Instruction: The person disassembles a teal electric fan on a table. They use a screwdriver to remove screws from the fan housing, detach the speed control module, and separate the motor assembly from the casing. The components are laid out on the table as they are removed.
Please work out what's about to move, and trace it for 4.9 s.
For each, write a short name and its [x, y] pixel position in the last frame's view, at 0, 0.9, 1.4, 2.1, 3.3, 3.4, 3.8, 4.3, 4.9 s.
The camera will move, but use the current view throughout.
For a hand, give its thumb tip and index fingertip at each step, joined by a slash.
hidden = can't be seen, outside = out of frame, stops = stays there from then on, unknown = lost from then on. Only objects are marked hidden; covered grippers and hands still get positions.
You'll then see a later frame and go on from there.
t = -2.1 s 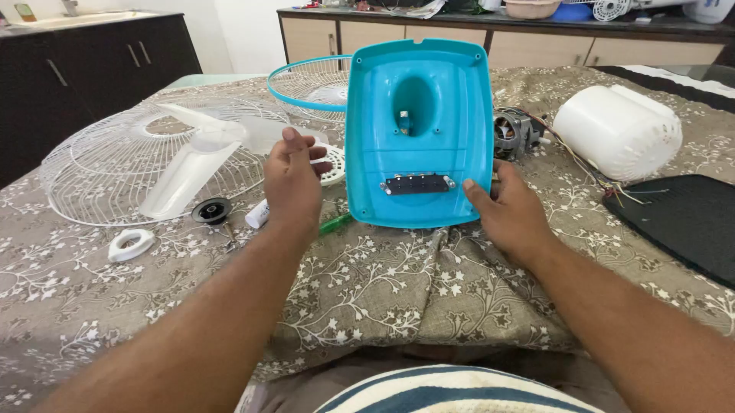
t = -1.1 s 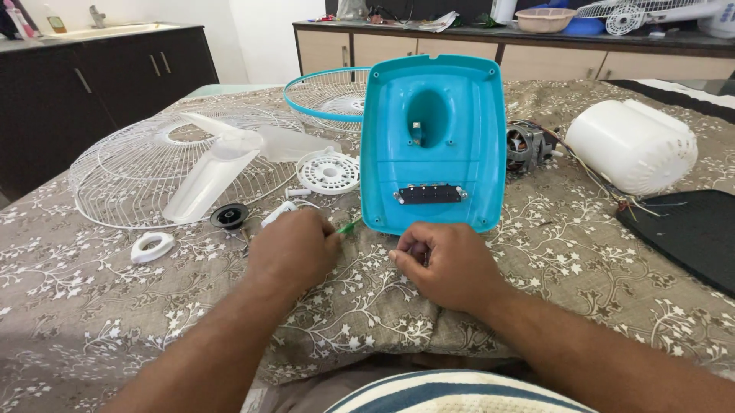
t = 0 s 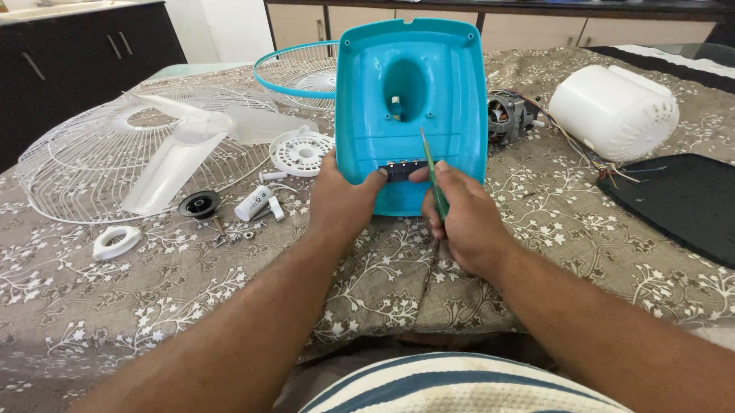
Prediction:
green-handled screwdriver: [435, 181] [420, 191] [415, 183] [415, 187] [413, 179] stops
left hand: [378, 176]/[338, 153] [387, 181]/[372, 171] [387, 180]/[372, 170] [387, 179]/[368, 168] [389, 180]/[376, 172] [388, 182]/[377, 175] stops
right hand: [442, 168]/[417, 184] [413, 198]/[410, 181] [410, 188]/[411, 179] [412, 183]/[406, 202] [398, 175]/[431, 176] [410, 165]/[438, 180] [402, 187]/[421, 180] [405, 174]/[431, 178] [413, 176]/[414, 178]

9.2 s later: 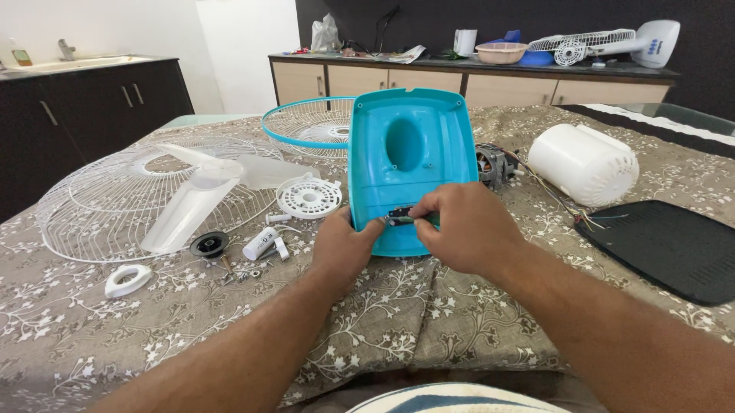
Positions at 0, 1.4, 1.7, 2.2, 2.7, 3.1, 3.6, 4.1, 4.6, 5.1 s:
green-handled screwdriver: [420, 219] [421, 219] [421, 220] [416, 220] [412, 220] [414, 221] [428, 216] [401, 214] [391, 215] [392, 216]
right hand: [424, 225]/[417, 215] [423, 222]/[426, 217] [423, 225]/[427, 217] [408, 227]/[416, 222] [421, 221]/[413, 227] [408, 225]/[420, 223] [415, 226]/[433, 219] [385, 225]/[404, 222] [390, 225]/[389, 219] [388, 226]/[389, 210]

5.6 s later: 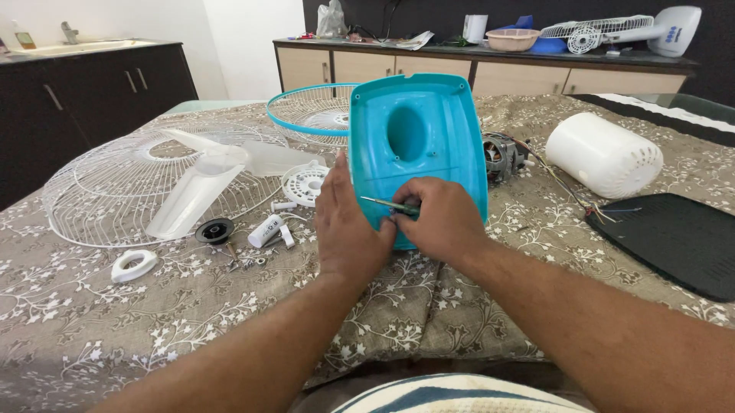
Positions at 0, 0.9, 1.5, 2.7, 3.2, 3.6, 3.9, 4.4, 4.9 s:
green-handled screwdriver: [397, 206] [447, 194] [474, 212] [446, 235] [448, 234] [451, 232] [473, 215] [491, 193] [475, 224]
left hand: [388, 222]/[343, 158] [396, 223]/[393, 196] [393, 226]/[390, 206] [350, 215]/[342, 209] [245, 259]/[242, 259] [262, 246]/[259, 238] [418, 239]/[412, 201] [444, 215]/[445, 188] [443, 215]/[444, 190]
right hand: [391, 216]/[398, 201] [437, 196]/[446, 186] [466, 213]/[471, 209] [445, 239]/[445, 230] [446, 238]/[446, 229] [450, 235]/[450, 224] [465, 217]/[470, 207] [497, 205]/[489, 206] [482, 209]/[460, 221]

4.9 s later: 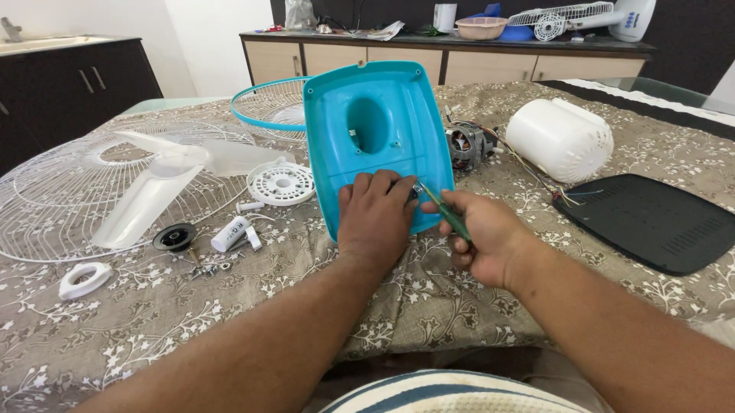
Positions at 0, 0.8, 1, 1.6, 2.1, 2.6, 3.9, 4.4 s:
green-handled screwdriver: [446, 213] [445, 220] [445, 219] [445, 218] [447, 205] [449, 196] [445, 195] [441, 209]
right hand: [451, 198]/[431, 211] [443, 207]/[430, 215] [444, 207]/[431, 214] [448, 207]/[432, 214] [447, 204]/[445, 209] [447, 209]/[449, 196] [439, 191]/[454, 194] [431, 211]/[441, 200]

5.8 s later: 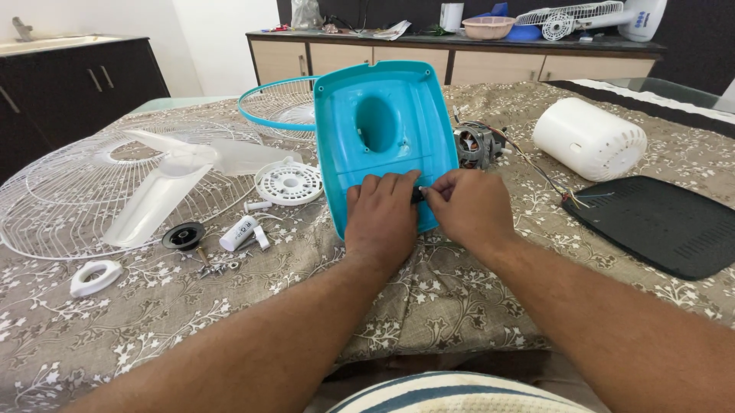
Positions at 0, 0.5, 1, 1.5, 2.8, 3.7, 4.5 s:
green-handled screwdriver: hidden [465, 244] [460, 241] [479, 210] [456, 203] [458, 191] [461, 199]
right hand: [424, 191]/[435, 193] [431, 200]/[434, 191] [456, 252]/[458, 239] [481, 207]/[481, 218] [452, 200]/[454, 204] [451, 193]/[458, 179] [452, 202]/[458, 196]

